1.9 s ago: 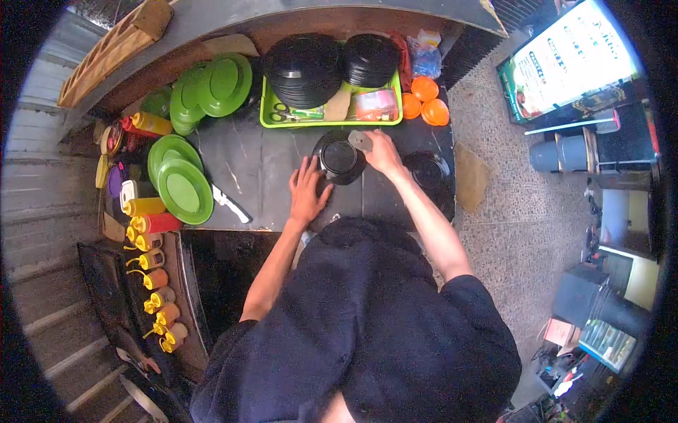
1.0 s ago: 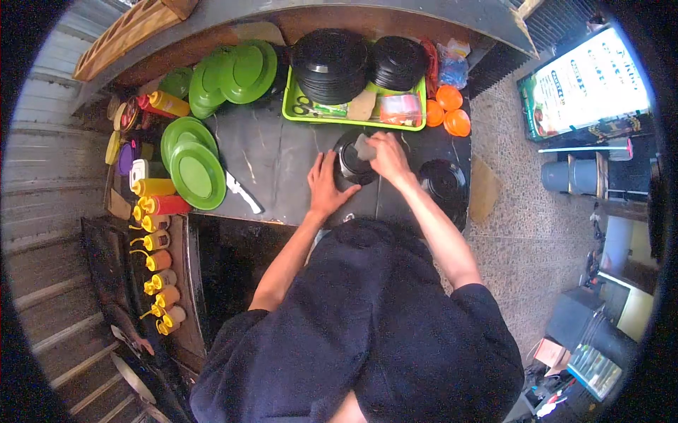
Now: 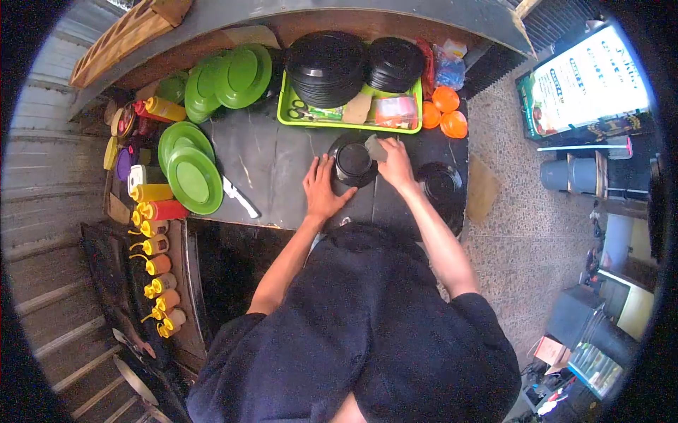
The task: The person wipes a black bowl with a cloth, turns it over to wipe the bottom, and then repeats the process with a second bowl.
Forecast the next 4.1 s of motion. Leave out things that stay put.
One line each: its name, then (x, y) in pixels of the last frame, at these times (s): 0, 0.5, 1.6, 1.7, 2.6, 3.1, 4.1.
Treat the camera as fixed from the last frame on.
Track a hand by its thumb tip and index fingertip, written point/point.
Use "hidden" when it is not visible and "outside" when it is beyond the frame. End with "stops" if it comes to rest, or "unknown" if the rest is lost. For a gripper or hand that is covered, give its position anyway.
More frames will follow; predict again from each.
grey cloth: (375, 148) (388, 179) (409, 181) (406, 189) (348, 162) (371, 159) (367, 166)
small black bowl: (354, 160) (354, 161) (366, 166) (365, 173) (363, 178) stops
left hand: (354, 190)/(332, 158) (352, 183)/(328, 154) (322, 164)/(331, 160) (323, 167)/(332, 163) (363, 208)/(339, 164) (364, 206)/(339, 163) (356, 208)/(338, 166)
right hand: (382, 158)/(377, 140) (385, 173)/(386, 169) (415, 176)/(404, 164) (411, 185)/(403, 174) (358, 175)/(353, 154) (381, 172)/(377, 153) (374, 178)/(367, 153)

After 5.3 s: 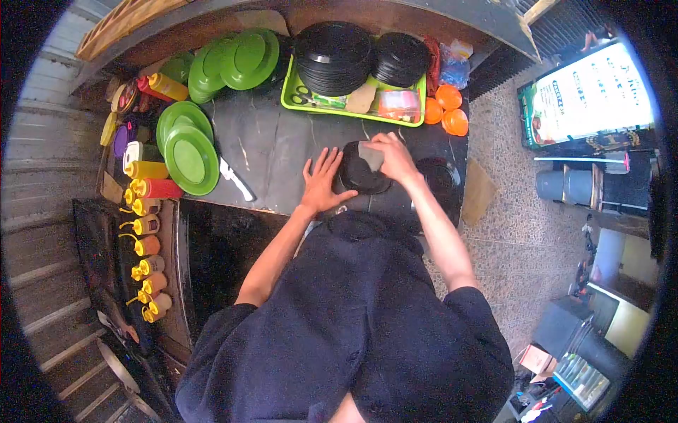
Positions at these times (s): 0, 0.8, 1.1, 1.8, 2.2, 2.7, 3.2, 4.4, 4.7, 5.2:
grey cloth: (370, 155) (374, 144) (352, 174) (351, 156) (378, 168) (384, 155) (398, 182) (416, 186) (428, 148) (435, 68)
small black bowl: hidden (365, 169) (366, 167) (365, 168) (366, 166) (367, 167) (364, 167) (371, 170) (387, 128) (403, 62)
right hand: (382, 160)/(367, 143) (377, 156)/(376, 140) (361, 182)/(349, 163) (365, 166)/(350, 142) (387, 180)/(378, 157) (384, 161)/(385, 150) (397, 174)/(393, 174) (418, 192)/(410, 168) (428, 152)/(426, 125) (433, 67)/(430, 57)

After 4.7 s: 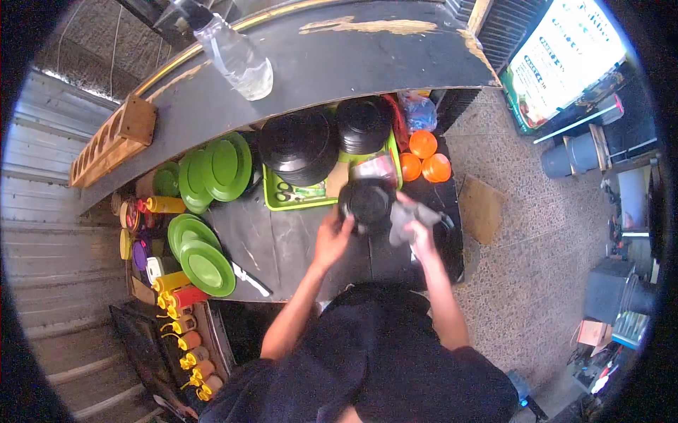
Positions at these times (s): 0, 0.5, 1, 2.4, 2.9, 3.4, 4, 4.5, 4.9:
grey cloth: (408, 220) (396, 127) (395, 130) (462, 256) (452, 256) (386, 258) (370, 222) (370, 233) (396, 245)
small black bowl: (368, 205) (366, 129) (361, 127) (362, 116) stops
small black bowl: (440, 233) (440, 233) (440, 233) (431, 239) (429, 239) (357, 247) (352, 253) stops
left hand: (352, 217)/(342, 205) (347, 107)/(345, 109) (342, 94)/(351, 98) (407, 237)/(400, 228) (406, 224)/(405, 223) (326, 246)/(329, 242) (347, 277)/(327, 245) stops
right hand: (408, 226)/(401, 196) (394, 128)/(389, 116) (397, 126)/(392, 125) (465, 255)/(463, 236) (451, 256)/(448, 245) (386, 261)/(380, 253) (370, 232)/(367, 217) (371, 242)/(375, 231) (387, 246)/(390, 237)

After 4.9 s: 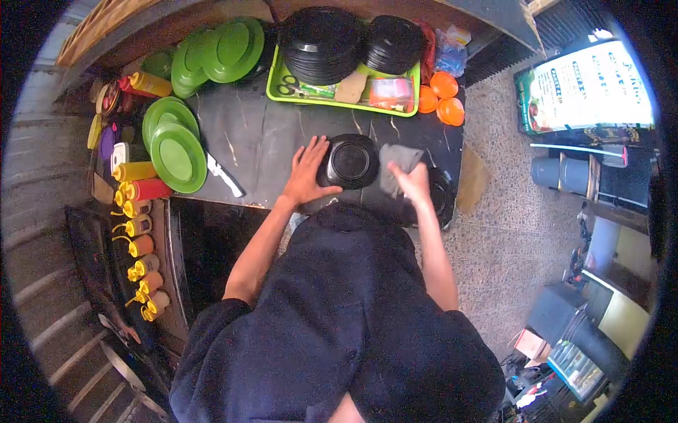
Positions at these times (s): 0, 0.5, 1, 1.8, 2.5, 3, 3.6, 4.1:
grey cloth: (397, 167) (348, 136) (325, 176) (373, 186) (371, 152) (348, 163) (347, 136) (377, 163)
right hand: (389, 165)/(392, 158) (355, 148)/(349, 129) (337, 179)/(320, 162) (380, 193)/(370, 176) (374, 161)/(375, 147) (357, 170)/(349, 156) (361, 144)/(345, 127) (378, 177)/(381, 158)

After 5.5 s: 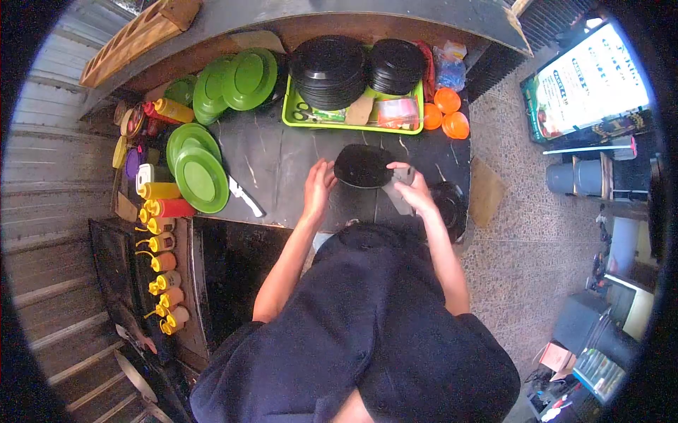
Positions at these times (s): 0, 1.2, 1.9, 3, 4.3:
grey cloth: (399, 189) (370, 171) (363, 198) (376, 195) (368, 193)
left hand: (321, 163)/(323, 158) (354, 206)/(340, 160) (355, 205)/(340, 160) (360, 204)/(343, 161) (359, 204)/(337, 163)
right hand: (397, 186)/(390, 165) (380, 183)/(373, 157) (374, 203)/(356, 190) (387, 205)/(377, 180) (375, 197)/(364, 193)

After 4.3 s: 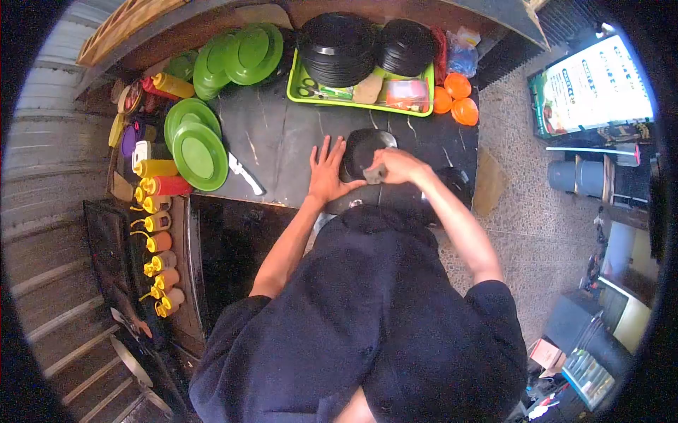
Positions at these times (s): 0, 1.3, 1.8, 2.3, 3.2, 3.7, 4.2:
grey cloth: (374, 173) (361, 146) (369, 173) (405, 179) (413, 181) (438, 125) (437, 64)
small black bowl: (369, 154) (370, 157) (373, 155) (370, 154) (365, 139) (407, 78) (413, 42)
left hand: (364, 184)/(343, 142) (364, 185)/(343, 140) (363, 184)/(343, 141) (348, 156)/(341, 151) (340, 148)/(336, 134) (372, 85)/(371, 74) (387, 39)/(390, 28)
right hand: (381, 178)/(369, 173) (373, 158)/(365, 133) (373, 182)/(369, 166) (408, 171)/(404, 173) (422, 185)/(405, 158) (438, 130)/(434, 104) (441, 66)/(437, 54)

